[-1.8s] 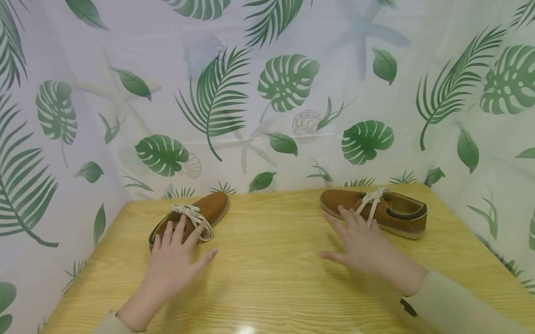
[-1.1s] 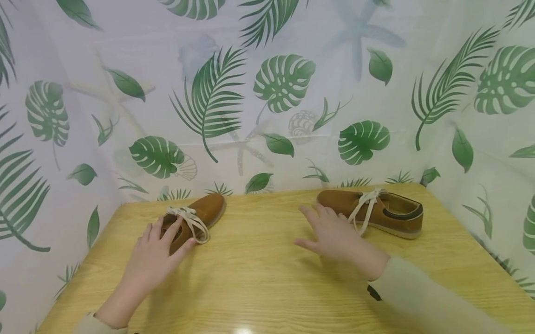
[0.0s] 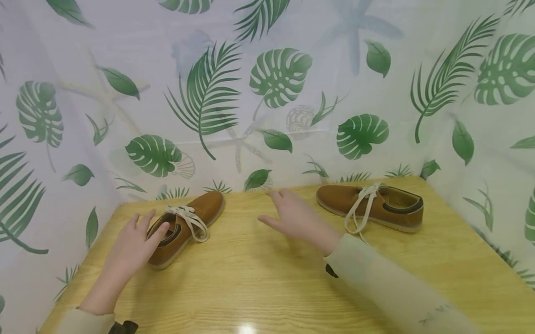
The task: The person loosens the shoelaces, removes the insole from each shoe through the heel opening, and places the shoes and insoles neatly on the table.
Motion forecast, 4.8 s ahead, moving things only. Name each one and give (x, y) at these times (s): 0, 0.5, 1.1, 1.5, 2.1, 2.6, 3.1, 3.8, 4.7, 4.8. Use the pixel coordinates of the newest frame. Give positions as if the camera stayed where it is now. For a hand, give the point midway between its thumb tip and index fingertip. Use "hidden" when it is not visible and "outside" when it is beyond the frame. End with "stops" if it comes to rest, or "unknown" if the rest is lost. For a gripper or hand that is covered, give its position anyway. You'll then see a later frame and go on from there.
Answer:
brown leather shoe: (185, 230) (185, 230) (185, 230) (185, 230) (185, 230) (184, 229) (183, 230) (186, 231) (198, 232) (199, 232)
left hand: (178, 213) (170, 213) (167, 215) (170, 217) (176, 220) (178, 221) (179, 226) (186, 228) (198, 224) (200, 224)
right hand: (272, 201) (257, 198) (241, 205) (226, 217) (213, 233) (204, 237) (200, 239) (208, 235) (224, 226) (226, 225)

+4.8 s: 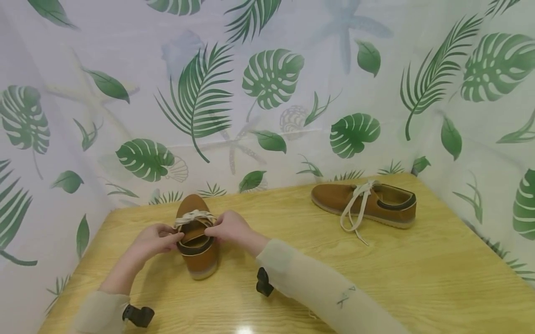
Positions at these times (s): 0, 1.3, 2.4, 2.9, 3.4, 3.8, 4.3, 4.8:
brown leather shoe: (196, 236) (226, 242) (252, 269) (259, 276) (262, 281) (262, 278) (261, 275) (261, 272)
cream shoelace: (194, 218) (220, 224) (244, 250) (250, 259) (254, 264) stops
left hand: (195, 228) (222, 238) (246, 267) (255, 277) (260, 283) (262, 280) (250, 272) (246, 267)
right hand: (222, 228) (252, 235) (282, 258) (288, 262) (293, 262) (292, 254) (291, 248) (289, 242)

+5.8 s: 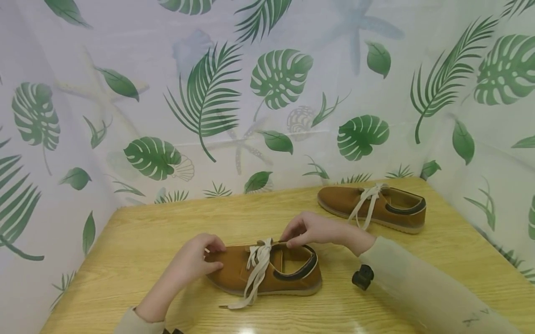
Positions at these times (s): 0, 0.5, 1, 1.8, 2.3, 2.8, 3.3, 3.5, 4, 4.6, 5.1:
right hand: (290, 238) (290, 236) (288, 233) (289, 233) (289, 233) (285, 223) (279, 221) (277, 224) (274, 231) (277, 225) (278, 214)

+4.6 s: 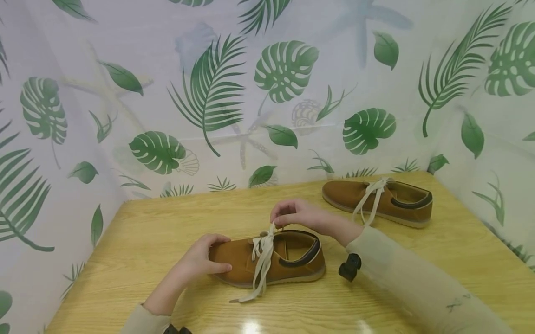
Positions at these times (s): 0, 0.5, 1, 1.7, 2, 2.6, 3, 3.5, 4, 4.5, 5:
right hand: (281, 219) (282, 209) (281, 207) (284, 215) (286, 223) (278, 224) (277, 227) (274, 224) (273, 228) stops

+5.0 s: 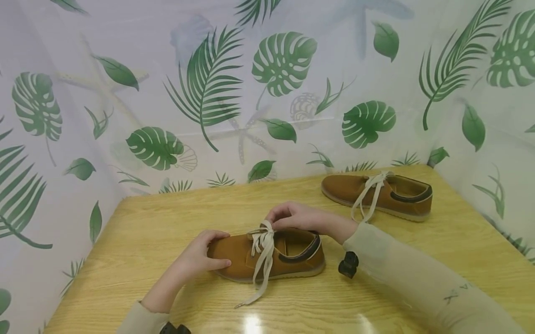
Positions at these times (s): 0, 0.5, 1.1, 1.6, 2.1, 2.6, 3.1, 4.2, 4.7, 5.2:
cream shoelace: (266, 242) (266, 242) (265, 244) (267, 240) (268, 240) (269, 239) (270, 237) (274, 232) stops
right hand: (277, 224) (280, 223) (277, 221) (279, 214) (280, 218) (287, 216) (292, 213) (313, 194) (324, 191) (332, 190)

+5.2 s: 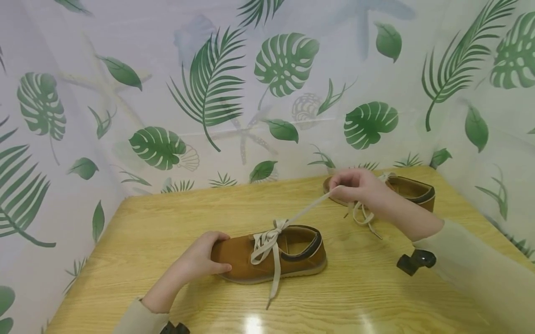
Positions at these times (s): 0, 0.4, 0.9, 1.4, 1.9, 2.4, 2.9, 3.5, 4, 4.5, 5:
cream shoelace: (278, 232) (278, 231) (279, 231) (281, 231) (281, 231) (284, 231) (286, 230) (286, 230) stops
right hand: (334, 191) (343, 189) (354, 187) (369, 183) (376, 187) (390, 184) (408, 179) (420, 175) (426, 173) (435, 172) (453, 171)

